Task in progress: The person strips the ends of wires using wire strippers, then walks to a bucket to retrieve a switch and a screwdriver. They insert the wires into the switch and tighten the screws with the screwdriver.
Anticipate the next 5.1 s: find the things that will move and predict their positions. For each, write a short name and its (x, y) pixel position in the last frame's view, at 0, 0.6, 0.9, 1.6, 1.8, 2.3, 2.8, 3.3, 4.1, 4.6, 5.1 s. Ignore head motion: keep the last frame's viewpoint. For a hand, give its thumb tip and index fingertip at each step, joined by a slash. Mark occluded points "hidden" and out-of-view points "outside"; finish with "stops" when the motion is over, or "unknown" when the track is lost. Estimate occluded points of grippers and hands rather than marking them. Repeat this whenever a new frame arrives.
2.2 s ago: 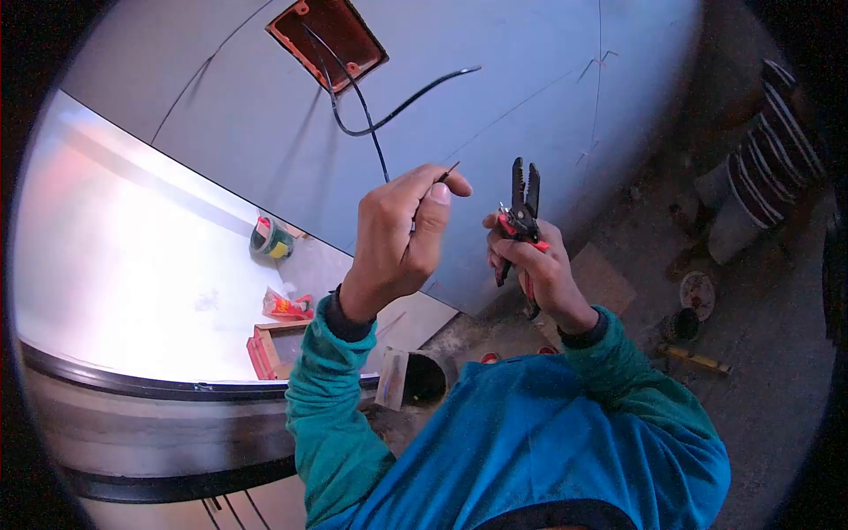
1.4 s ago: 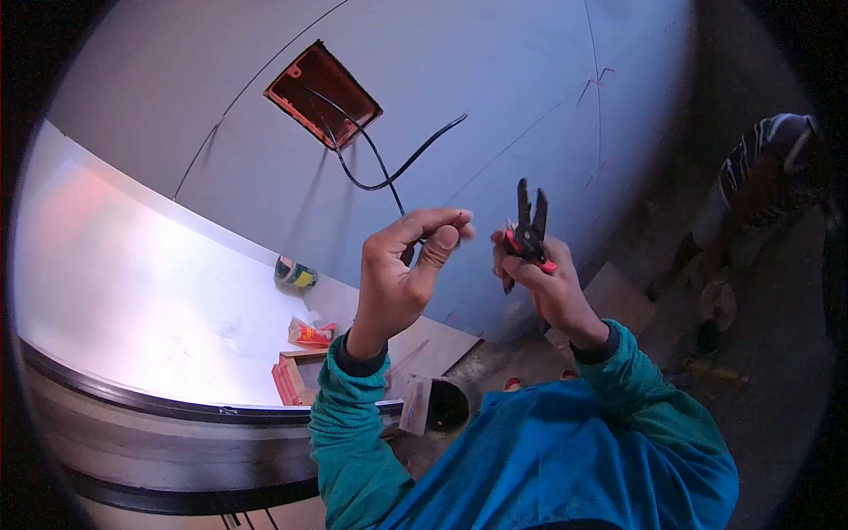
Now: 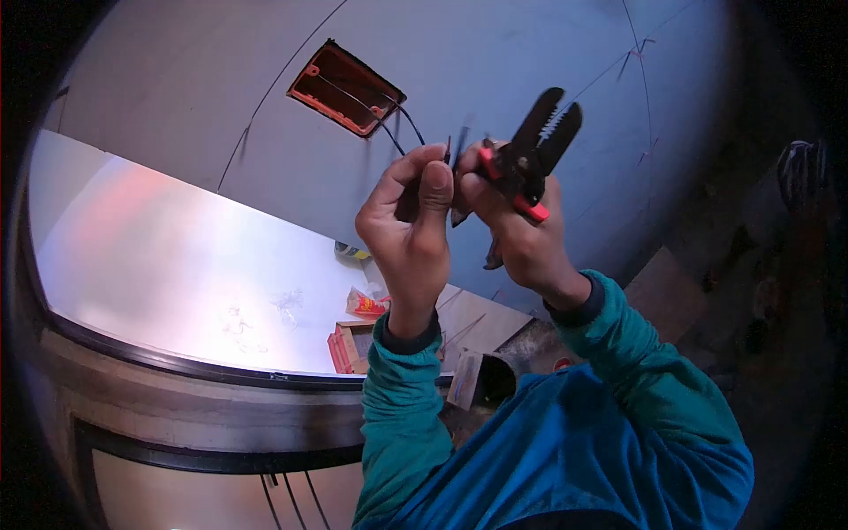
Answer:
red and black wire strippers: (523, 170) (507, 165) (511, 163) (518, 161) (516, 159) (517, 151) (670, 271) (691, 360) (676, 405) (678, 415) (678, 414)
black electrical wire: (396, 144) (393, 147) (387, 147) (401, 141) (404, 142) (407, 135) (376, 160) stops
black electrical wire: (420, 136) (410, 143) (413, 142) (426, 143) (429, 144) (427, 134) (405, 164) stops
left hand: (439, 169)/(431, 152) (431, 183)/(426, 159) (444, 188)/(439, 167) (436, 179)/(444, 159) (440, 181)/(448, 160) (446, 184)/(454, 172) (618, 314)/(624, 290) (656, 423)/(657, 414) (656, 398)/(659, 398) (655, 386)/(654, 381) (664, 383)/(663, 382)
right hand: (469, 178)/(471, 187) (449, 183)/(451, 164) (462, 177)/(459, 160) (462, 184)/(469, 153) (464, 190)/(470, 154) (472, 197)/(470, 155) (662, 278)/(663, 258) (691, 353)/(718, 338) (664, 420)/(671, 406) (669, 426)/(673, 408) (675, 426)/(676, 406)

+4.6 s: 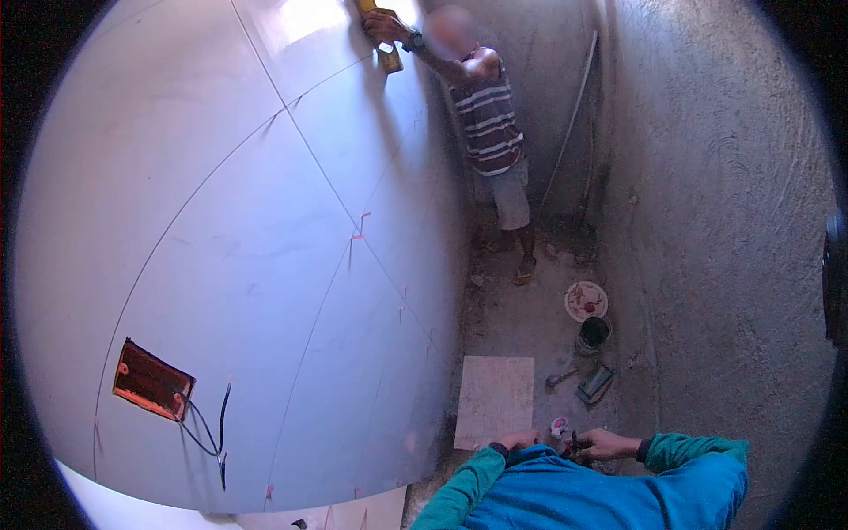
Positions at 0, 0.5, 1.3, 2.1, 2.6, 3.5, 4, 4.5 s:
red and black wire strippers: (574, 445) (573, 444) hidden hidden hidden hidden (194, 421) hidden
left hand: (540, 448)/(537, 445) (544, 440)/(543, 440) (540, 399)/(544, 398) (545, 428)/(545, 424) (513, 454)/(516, 449) (318, 494)/(325, 493) (228, 426)/(233, 425) (202, 404)/(207, 403)
right hand: (575, 456)/(566, 446) (579, 452)/(566, 443) (603, 404)/(598, 402) (565, 450)/(564, 444) (496, 450)/(495, 444) (293, 503)/(299, 499) (192, 422)/(197, 422) (193, 398)/(196, 393)

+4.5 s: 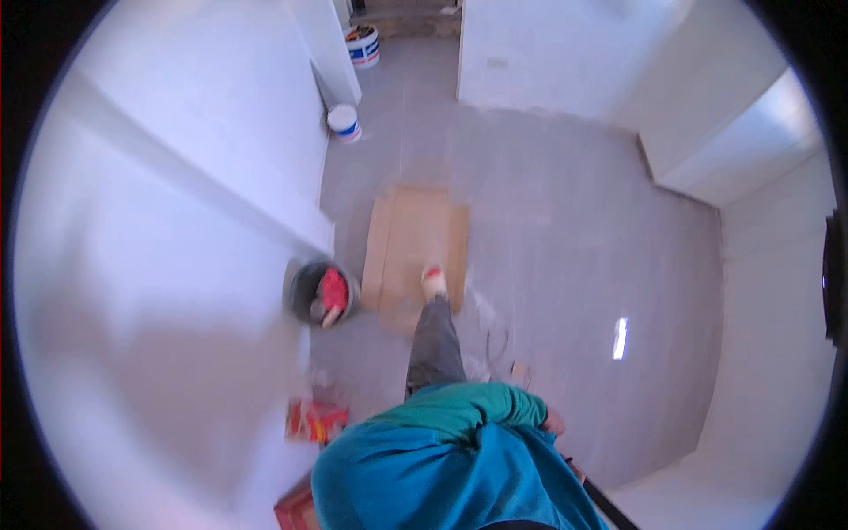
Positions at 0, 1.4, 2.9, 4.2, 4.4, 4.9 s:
black tool pouch with khaki belt: hidden outside (361, 32) stops
left hand: (546, 441)/(547, 437) outside (361, 29)/(357, 32) (354, 41)/(350, 42) stops
right hand: (559, 447)/(567, 438) (432, 11)/(432, 10) (371, 28)/(375, 30) (361, 33)/(363, 34) stops

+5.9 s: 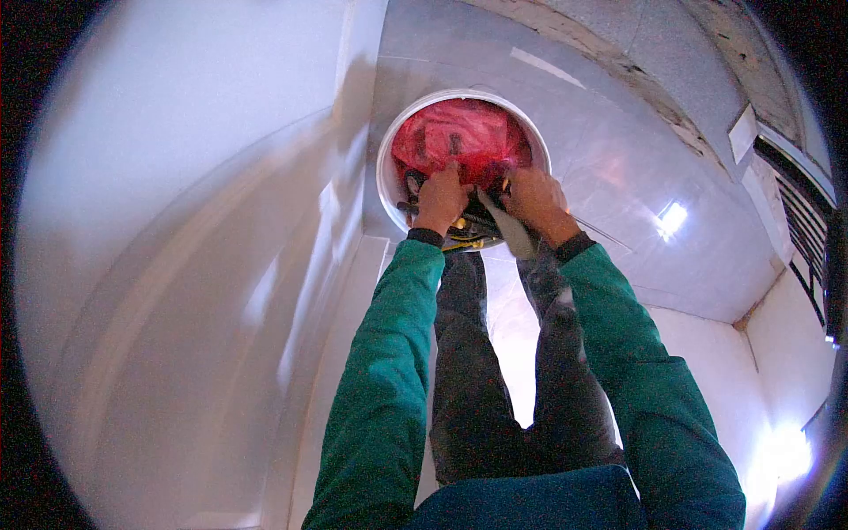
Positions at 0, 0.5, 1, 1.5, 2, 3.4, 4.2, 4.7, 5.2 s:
black and yellow long screwdriver: (514, 189) (552, 217) (543, 218) (542, 227) (548, 219) (528, 193) (529, 185) (539, 189) (552, 150)
white light switch: hidden hidden hidden hidden hidden (432, 216) (420, 196) (436, 136) hidden
red plastic bag: (460, 138) (468, 142) (469, 142) (482, 129) (479, 127) (447, 137) (456, 127) (460, 139) (471, 134)
black tool pouch with khaki belt: (476, 223) (477, 222) (483, 222) (478, 221) (472, 237) (490, 240) stops
left hand: (459, 193)/(456, 173) (457, 184)/(445, 181) (465, 179)/(447, 172) (458, 80)/(456, 73) (472, 154)/(457, 116) (407, 218)/(427, 183) (383, 199)/(411, 173) (441, 147)/(421, 134) (466, 192)/(456, 191)
right hand: (508, 190)/(509, 179) (495, 229)/(492, 223) (482, 242)/(482, 234) (482, 248)/(480, 242) (489, 226)/(479, 203) (498, 217)/(486, 184) (505, 197)/(482, 178) (530, 199)/(512, 179) (530, 162)/(514, 124)

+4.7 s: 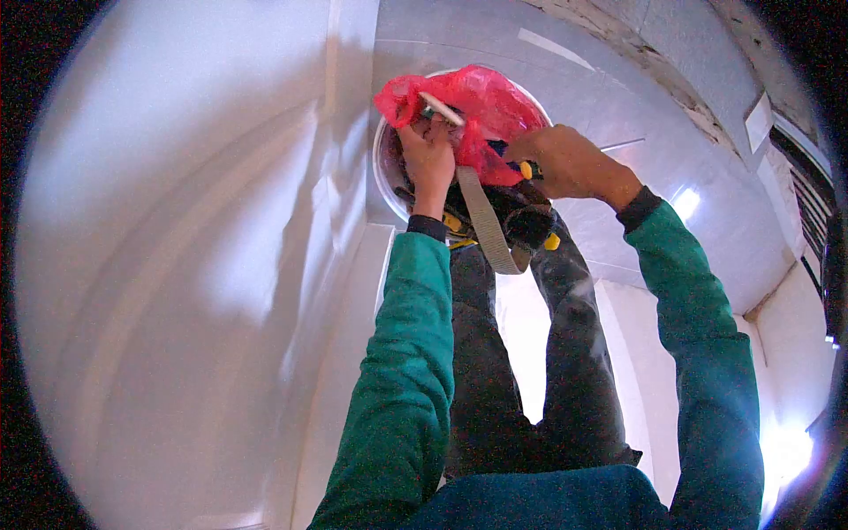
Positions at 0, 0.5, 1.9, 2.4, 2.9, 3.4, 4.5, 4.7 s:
black and yellow long screwdriver: (550, 166) (564, 124) (562, 156) (566, 158) (581, 128) (601, 124) (634, 147) (636, 149)
white light switch: (441, 110) hidden (487, 167) (514, 134) (544, 110) (559, 115) (578, 133) (582, 134)
left hand: (447, 121)/(425, 108) (473, 168)/(463, 167) (479, 164)/(481, 157) (472, 123)/(471, 109) (516, 133)/(515, 113) (502, 129)/(504, 105) (495, 176)/(489, 159) (493, 191)/(485, 178)
right hand: (541, 176)/(521, 154) (540, 136)/(522, 96) (506, 175)/(503, 155) (547, 160)/(549, 146) (560, 124)/(573, 117) (578, 127)/(585, 116) (607, 137)/(612, 136) (610, 139)/(613, 136)

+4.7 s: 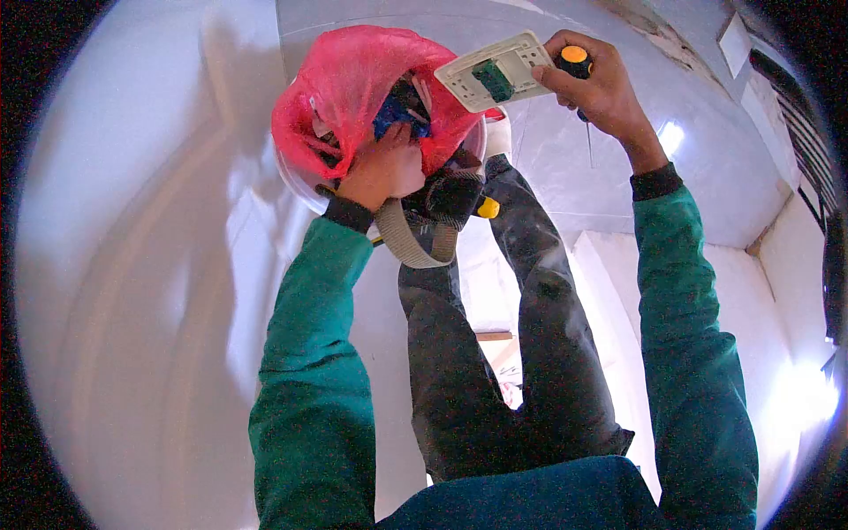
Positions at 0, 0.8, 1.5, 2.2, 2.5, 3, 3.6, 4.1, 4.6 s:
black and yellow long screwdriver: (578, 77) (586, 121) (625, 206) (629, 404) (668, 399) (595, 505) outside outside (538, 521)
white light switch: (494, 73) (501, 87) (519, 150) (407, 350) (394, 401) (407, 500) outside (558, 520) (564, 514)
red plastic bag: (371, 93) (364, 86) (346, 112) stops
left hand: (414, 167)/(405, 154) (400, 87)/(402, 79) (311, 222)/(336, 231) (379, 346)/(379, 317) (349, 402)/(353, 370) (357, 504)/(355, 481) outside (538, 518)/(527, 513) (565, 511)/(540, 510)
right hand: (535, 70)/(542, 66) (548, 82)/(556, 85) (586, 205)/(583, 170) (627, 411)/(628, 382) (777, 400)/(751, 365) (580, 510)/(593, 488) outside outside/(568, 518) (562, 522)/(539, 517)

